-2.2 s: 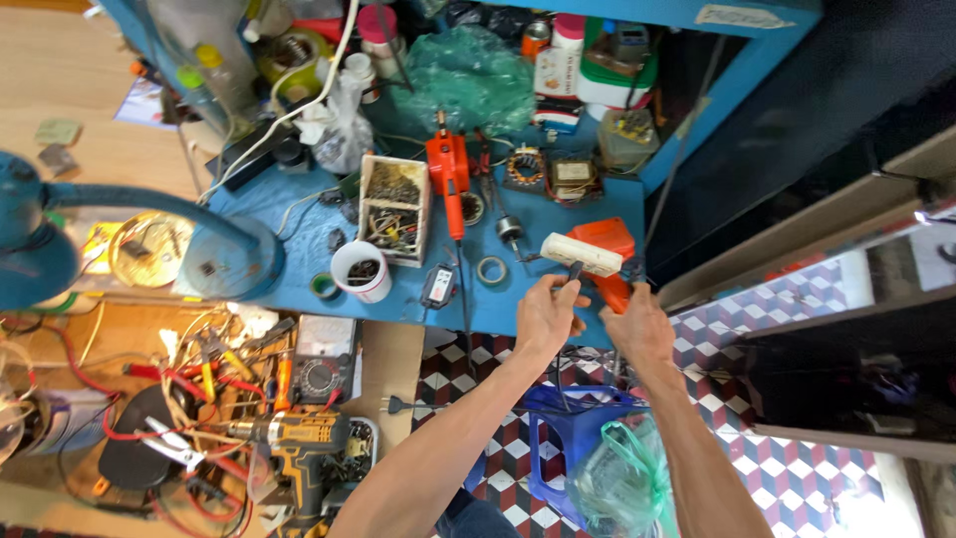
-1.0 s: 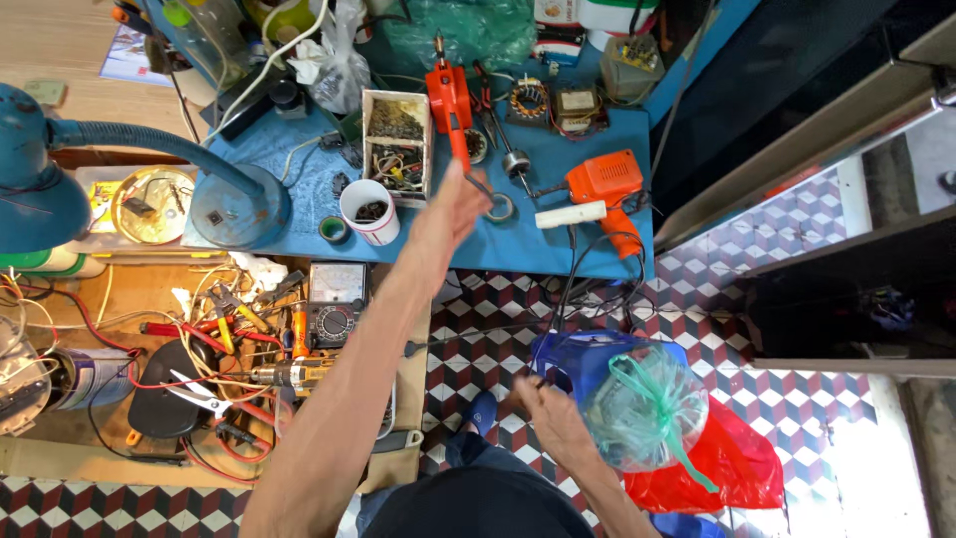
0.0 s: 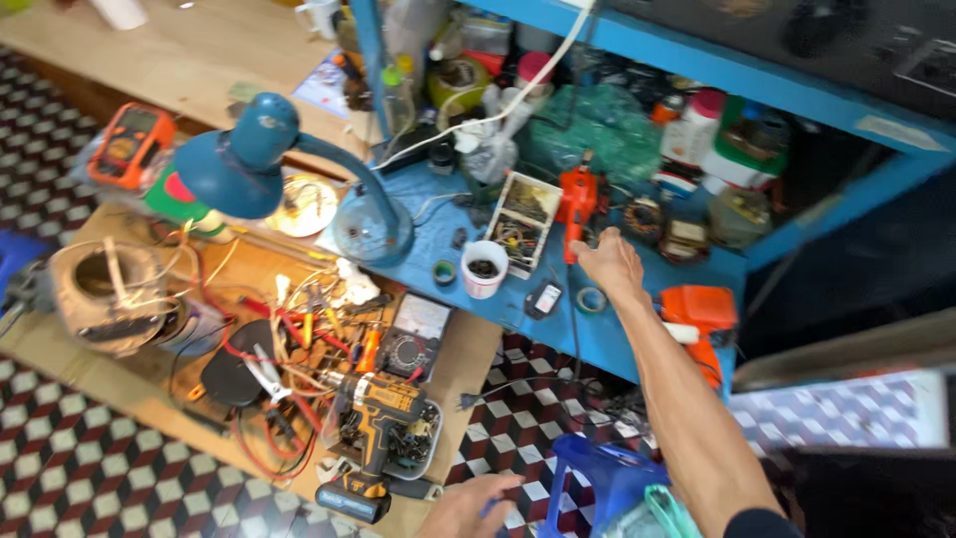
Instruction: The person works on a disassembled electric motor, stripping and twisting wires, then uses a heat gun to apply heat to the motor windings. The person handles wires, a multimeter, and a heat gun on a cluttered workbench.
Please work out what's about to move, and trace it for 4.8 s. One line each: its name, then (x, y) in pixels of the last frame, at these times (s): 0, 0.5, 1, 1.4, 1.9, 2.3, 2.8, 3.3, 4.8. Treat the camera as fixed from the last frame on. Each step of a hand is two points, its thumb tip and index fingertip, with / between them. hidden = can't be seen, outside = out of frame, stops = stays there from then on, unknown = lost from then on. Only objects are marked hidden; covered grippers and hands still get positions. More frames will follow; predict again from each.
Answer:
orange soldering gun: (578, 200) (590, 189) (570, 316) (595, 394) (609, 497) (607, 478) (364, 391) (290, 358) (288, 344)
small round flux tin: (580, 240) (580, 240) (580, 240) (580, 240) (570, 240) (558, 240) (311, 320) (263, 305) (280, 308)
black power cord: (575, 329) (596, 336) (549, 364) (510, 389) (521, 488) (529, 508) hidden hidden (462, 386)
left hand: (507, 507)/(512, 479) (466, 465)/(470, 448) (519, 275)/(561, 297) (598, 366)/(608, 363) (579, 251)/(586, 232) (553, 264)/(561, 217) (318, 344)/(310, 298) (270, 326)/(265, 284) (288, 324)/(283, 285)
right hand: (573, 238)/(604, 236) (607, 204)/(613, 220) (645, 371)/(614, 372) (588, 405)/(618, 381) (661, 486)/(684, 486) (630, 477)/(649, 474) (336, 410)/(357, 394) (281, 380)/(294, 387) (299, 368)/(300, 364)

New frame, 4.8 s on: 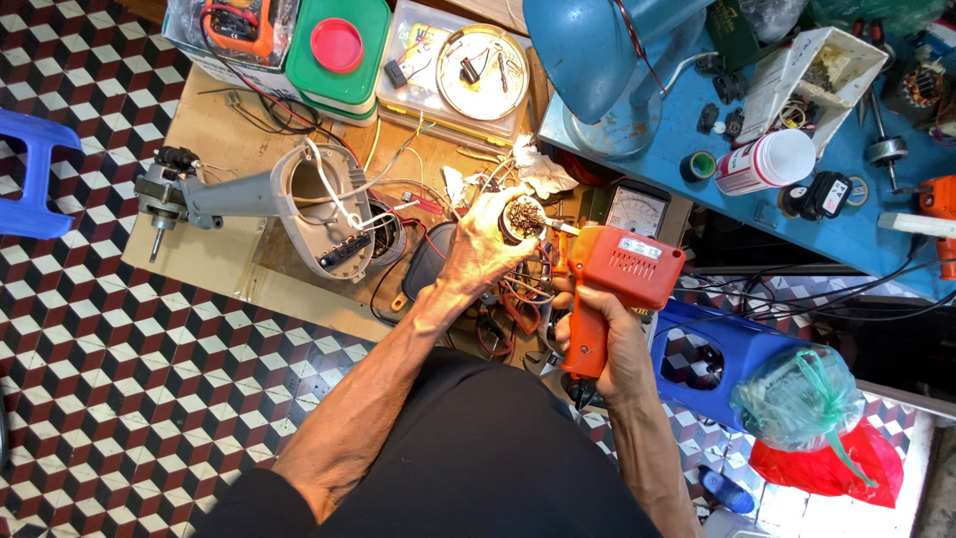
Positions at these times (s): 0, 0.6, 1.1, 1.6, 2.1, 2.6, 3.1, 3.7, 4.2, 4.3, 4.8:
orange soldering gun: (618, 275) (617, 276) (625, 288) (619, 291) (616, 289) (614, 288) (599, 271) (582, 259) (573, 261) (573, 261) (581, 268)
small round flux tin: (523, 218) (525, 219) (520, 211) (519, 215) (522, 216) (523, 217) (510, 210) (486, 209) stops
black power cord: (792, 306) (798, 303) (803, 306) (798, 305) (797, 306) (797, 305) (792, 308) (781, 298) stops
left hand: (535, 237)/(522, 190) (537, 239)/(524, 190) (534, 235)/(517, 184) (534, 238)/(518, 187) (536, 239)/(520, 187) (534, 241)/(522, 186) (517, 232)/(503, 185) (500, 228)/(481, 184) stops
right hand: (588, 290)/(564, 282) (577, 295)/(570, 281) (577, 302)/(577, 287) (570, 306)/(573, 292) (570, 306)/(568, 294) (569, 304)/(563, 299) (561, 289)/(547, 286) (549, 273)/(528, 277) (540, 275)/(523, 279) (542, 275)/(524, 279) (544, 283)/(529, 288)

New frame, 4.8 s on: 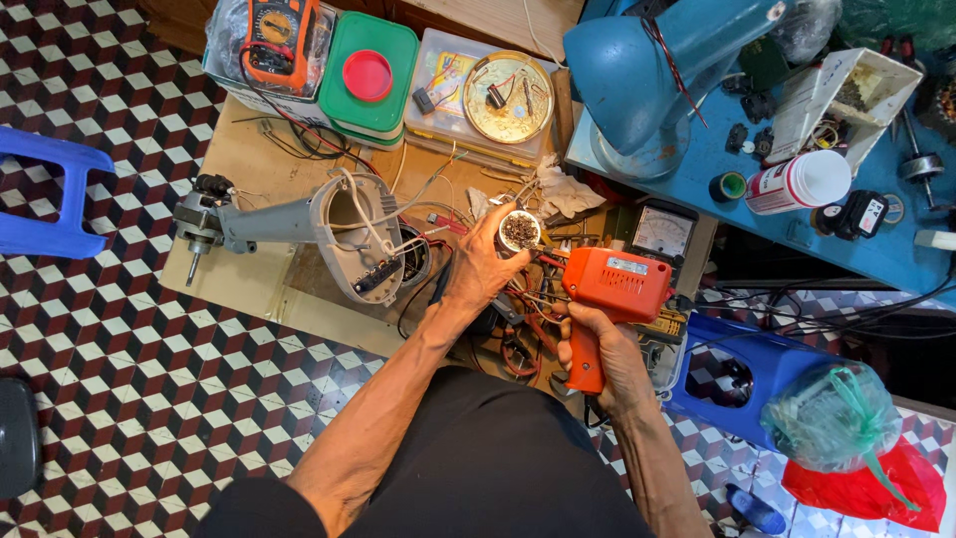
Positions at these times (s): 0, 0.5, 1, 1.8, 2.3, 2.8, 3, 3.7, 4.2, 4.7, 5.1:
orange soldering gun: (612, 291) (606, 282) (609, 268) (750, 350) (743, 370) (709, 351) (677, 351) (547, 324) (530, 314) (518, 302) (519, 297)
small round flux tin: (520, 230) (519, 239) (519, 210) (675, 192) (655, 144) (660, 146) (660, 146) hidden hidden hidden hidden
black power cord: (822, 324) (822, 323) (854, 310) (850, 304) (850, 315) (862, 339) (821, 341) (674, 347) (676, 342) (664, 336) (664, 336)
thin white motor wires: (417, 196) (417, 196) (417, 196) (417, 196) (417, 196) (417, 196) (417, 196) (422, 200) (439, 226) stops
left hand: (525, 253)/(511, 205) (522, 263)/(517, 213) (525, 235)/(518, 191) (658, 221)/(663, 170) (643, 172)/(640, 118) (477, 339)/(473, 316) (430, 371)/(431, 355) (435, 232)/(436, 211) (446, 240)/(445, 233) stops
right hand: (576, 307)/(559, 311) (571, 308)/(567, 313) (572, 290)/(564, 292) (706, 333)/(694, 321) (699, 354)/(681, 341) (662, 353)/(644, 331) (624, 360)/(607, 337) (495, 322)/(501, 309) (481, 316)/(483, 307) (469, 303)/(470, 300) (471, 301)/(473, 300)

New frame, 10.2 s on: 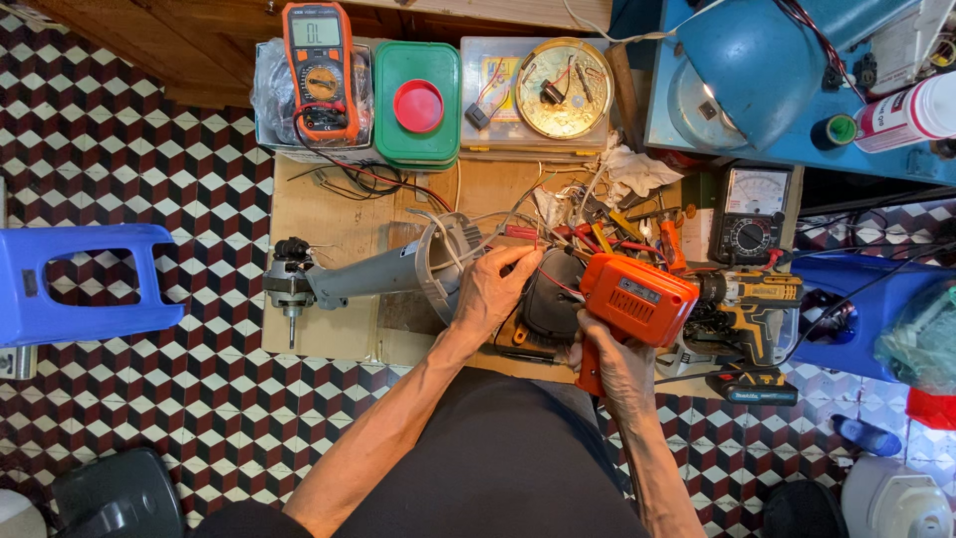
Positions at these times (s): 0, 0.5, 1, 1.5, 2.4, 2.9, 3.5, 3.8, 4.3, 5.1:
orange soldering gun: (633, 303) (634, 305) (634, 306) (634, 306) (634, 305) (632, 304) (633, 303) (663, 324) (848, 238) (765, 253)
black power cord: (816, 321) (816, 323) (817, 322) (817, 322) (817, 323) (817, 322) (818, 324) outside outside (908, 294)
thin white motor wires: (527, 247) (528, 248) (528, 247) (529, 248) (528, 247) (530, 249) (528, 248) (518, 243) (512, 239) (498, 236)
left hand: (537, 258)/(535, 248) (536, 258)/(535, 248) (537, 258)/(535, 249) (536, 257)/(533, 248) (537, 258)/(534, 249) (536, 259)/(534, 250) (534, 258)/(531, 252) (527, 255)/(527, 246) (520, 252)/(514, 243) (505, 245)/(493, 244)
right hand: (584, 318)/(584, 311) (586, 318)/(584, 310) (583, 319)/(581, 311) (584, 319)/(582, 313) (585, 318)/(579, 313) (583, 317)/(576, 312) (581, 317)/(576, 312) (626, 327)/(648, 312) (836, 268)/(884, 274) (757, 285)/(800, 280)

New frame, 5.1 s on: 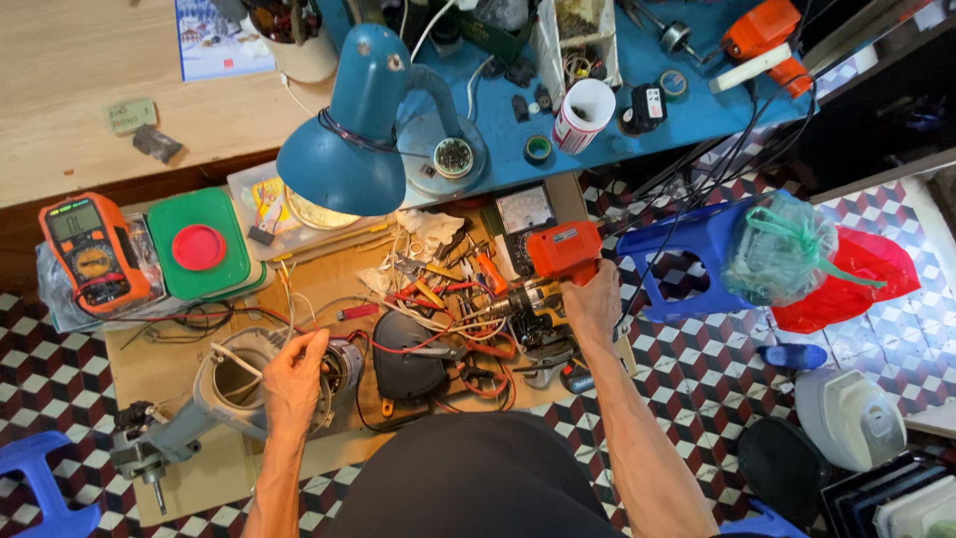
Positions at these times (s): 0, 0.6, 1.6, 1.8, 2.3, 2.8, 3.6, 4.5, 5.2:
orange soldering gun: (565, 251) (562, 337) (545, 342) stops
black power cord: (665, 247) (648, 259) (592, 285) stops
thin white motor wires: (317, 330) (324, 335) (344, 331) (343, 341) (343, 337) (341, 333) (344, 326) (338, 321) (336, 320)
left hand: (321, 337)/(321, 337) (331, 341)/(330, 341) (338, 337)/(346, 333) (331, 331)/(343, 331) (344, 347)/(349, 352) (338, 339)/(350, 345) (336, 331)/(347, 331) (329, 324)/(331, 312) (331, 321)/(327, 315)
right hand: (566, 281)/(599, 263) (569, 368)/(597, 338) (365, 351)/(361, 331) (338, 365)/(340, 342) (345, 362)/(349, 333) (338, 366)/(345, 341) (343, 359)/(352, 334) (346, 328)/(340, 333) (342, 321)/(339, 330)

